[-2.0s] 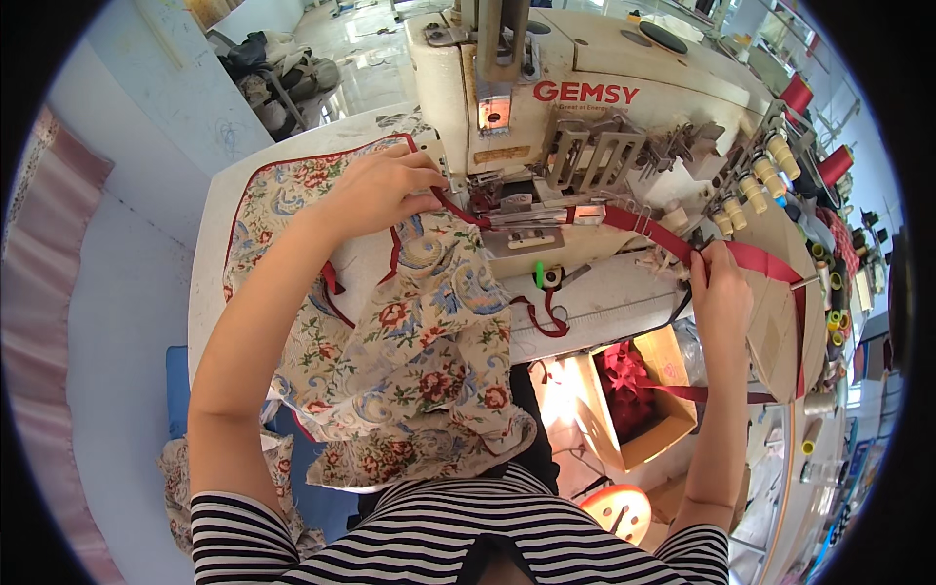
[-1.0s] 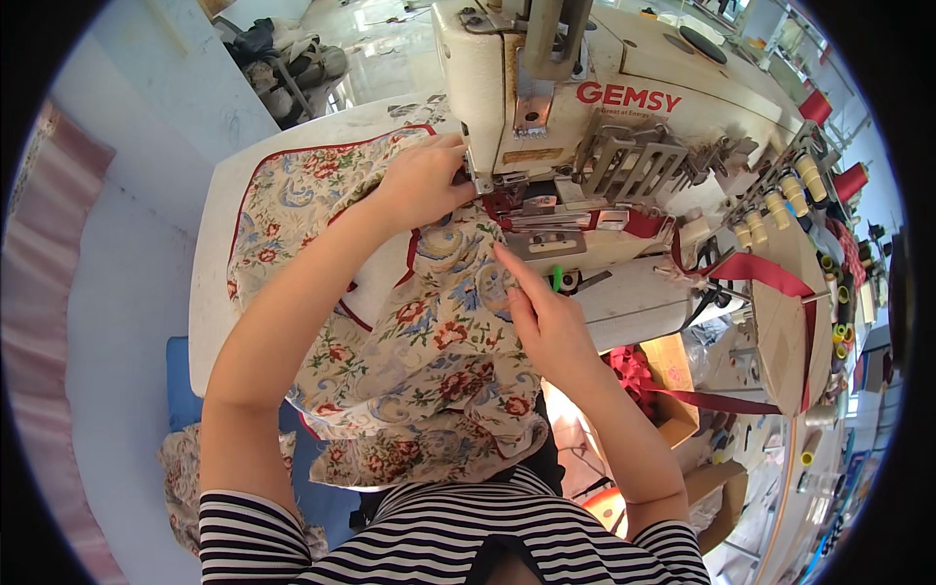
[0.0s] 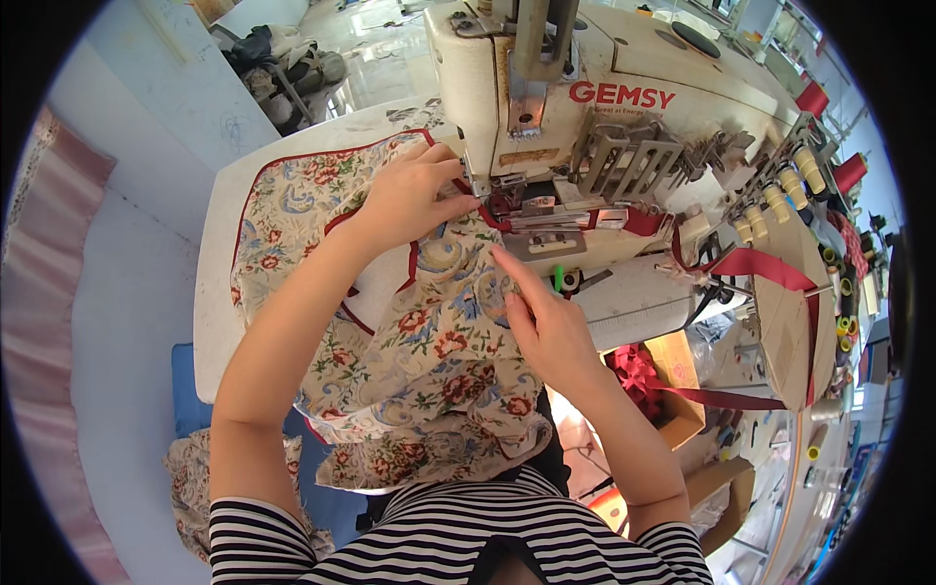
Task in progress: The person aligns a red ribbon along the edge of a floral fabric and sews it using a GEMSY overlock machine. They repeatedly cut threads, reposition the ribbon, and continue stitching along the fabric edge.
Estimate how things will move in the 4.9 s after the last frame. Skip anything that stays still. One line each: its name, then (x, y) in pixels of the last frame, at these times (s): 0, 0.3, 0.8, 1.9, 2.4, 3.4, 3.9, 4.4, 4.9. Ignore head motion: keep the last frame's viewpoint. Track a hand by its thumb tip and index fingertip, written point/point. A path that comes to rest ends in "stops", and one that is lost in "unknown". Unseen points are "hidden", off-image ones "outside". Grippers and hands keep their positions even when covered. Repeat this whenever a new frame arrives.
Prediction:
floral fabric garment with red trim: (417, 325) (417, 322) (416, 316) (448, 319) (456, 321) (423, 336) (416, 333) (407, 319) (405, 318)
left hand: (469, 204)/(453, 186) (465, 194)/(465, 174) (475, 187)/(472, 160) (461, 195)/(465, 175) (472, 252)/(487, 230) (479, 254)/(493, 235) (459, 241)/(468, 222) (390, 275)/(393, 283) (484, 269)/(485, 248)
right hand: (511, 301)/(503, 248) (513, 300)/(505, 251) (516, 292)/(503, 252) (531, 289)/(537, 259) (691, 223)/(698, 224) (532, 312)/(521, 320) (521, 341)/(511, 327) (534, 357)/(513, 346) (536, 346)/(517, 346)

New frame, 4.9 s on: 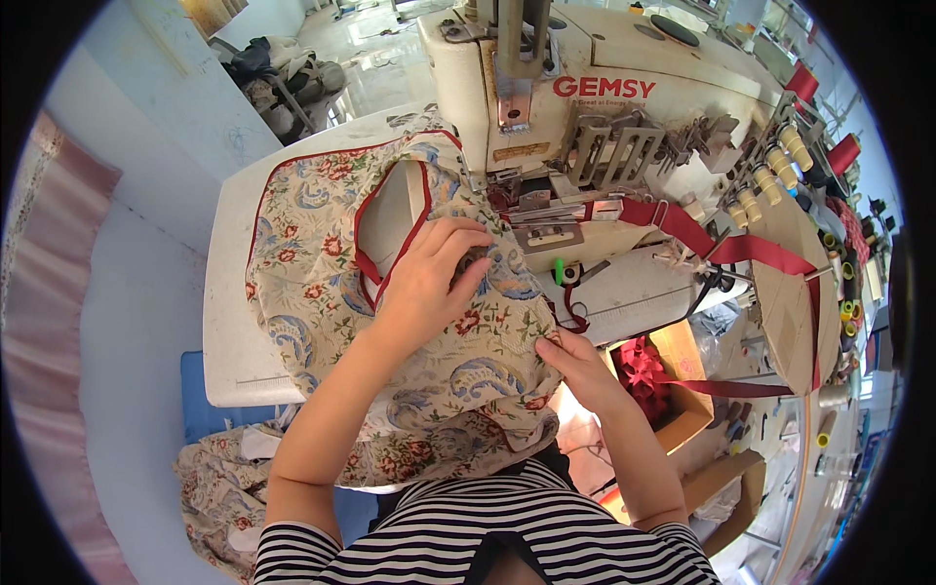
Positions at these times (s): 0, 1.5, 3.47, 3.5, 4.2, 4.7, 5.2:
floral fabric garment with red trim: (409, 314) (411, 308) (408, 317) (408, 317) (384, 321) (412, 299) (428, 317)
right hand: (538, 339)/(520, 341) (545, 322)/(522, 318) (547, 345)/(531, 350) (546, 344)/(531, 348) (561, 313)/(545, 315) (526, 406)/(529, 391) (557, 418)/(549, 409)

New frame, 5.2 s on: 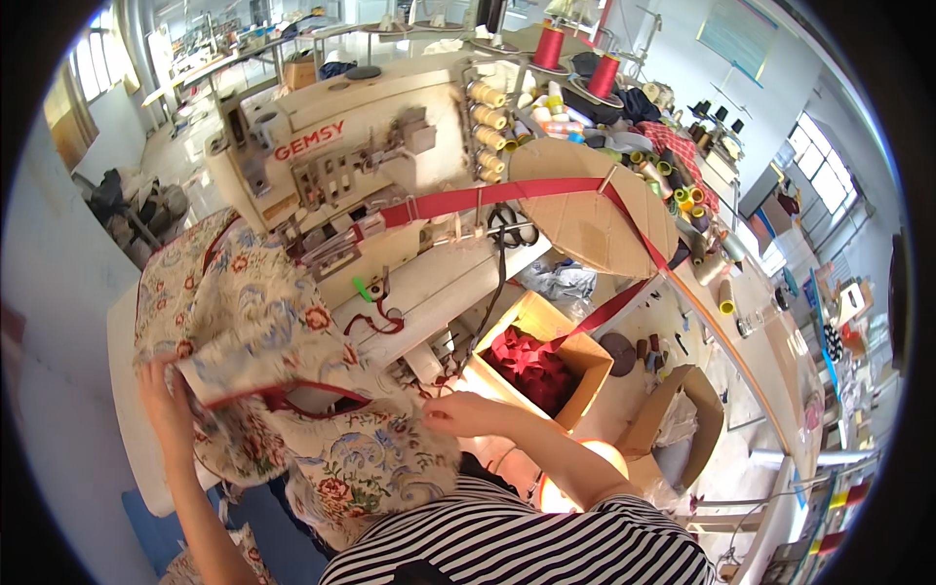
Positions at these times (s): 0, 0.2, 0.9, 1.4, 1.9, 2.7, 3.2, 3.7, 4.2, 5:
floral fabric garment with red trim: (278, 366) (277, 361) (261, 360) (257, 359) (257, 356) (259, 345) (269, 348) (253, 350) stops
long red ribbon: (512, 190) (512, 190) (457, 214) (483, 208) stops
left hand: (173, 378)/(169, 359) (195, 421)/(189, 405) (351, 442)/(354, 420) (273, 406)/(281, 387) (246, 389)/(249, 372) (295, 334)/(292, 331) (285, 335)/(281, 327) (295, 334)/(301, 323) (295, 337)/(301, 330) (281, 336)/(291, 334)
right hand: (430, 413)/(423, 411) (550, 265)/(546, 258) (462, 232)/(454, 211) (360, 323)/(355, 339) (354, 325)/(357, 337) (332, 318)/(337, 330) (428, 254)/(432, 237) (353, 308)/(353, 298) (338, 317)/(343, 331) (348, 335)/(344, 347)

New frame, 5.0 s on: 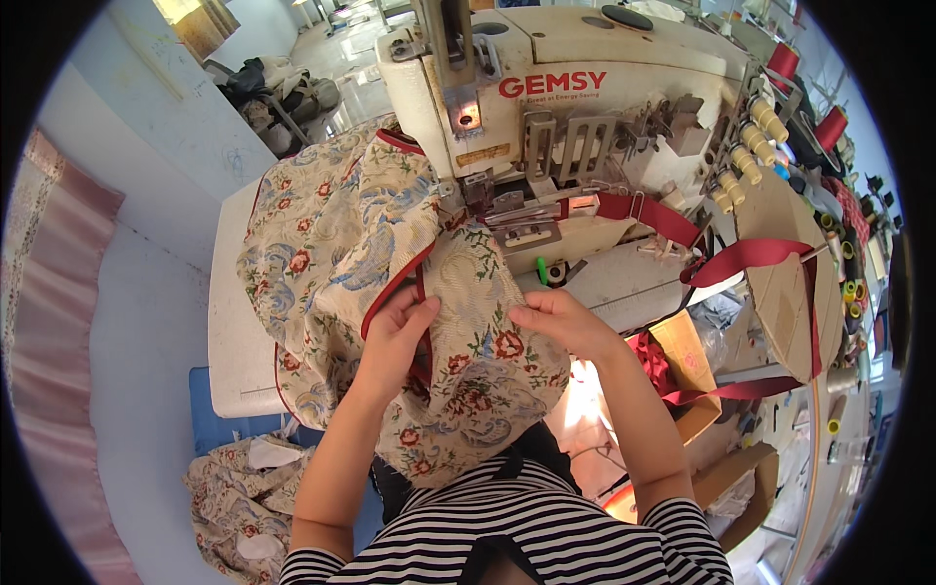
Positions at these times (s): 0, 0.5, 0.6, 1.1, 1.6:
floral fabric garment with red trim: (398, 292) (396, 292) (398, 293) (385, 292) (379, 290)
left hand: (434, 297)/(444, 293) (415, 337)/(410, 342) (402, 317)/(395, 320) (457, 307)/(468, 276) (475, 283)/(494, 252)
right hand: (510, 315)/(499, 322) (525, 323)/(510, 326) (525, 318)/(508, 320) (499, 340)/(487, 308) (481, 332)/(469, 304)

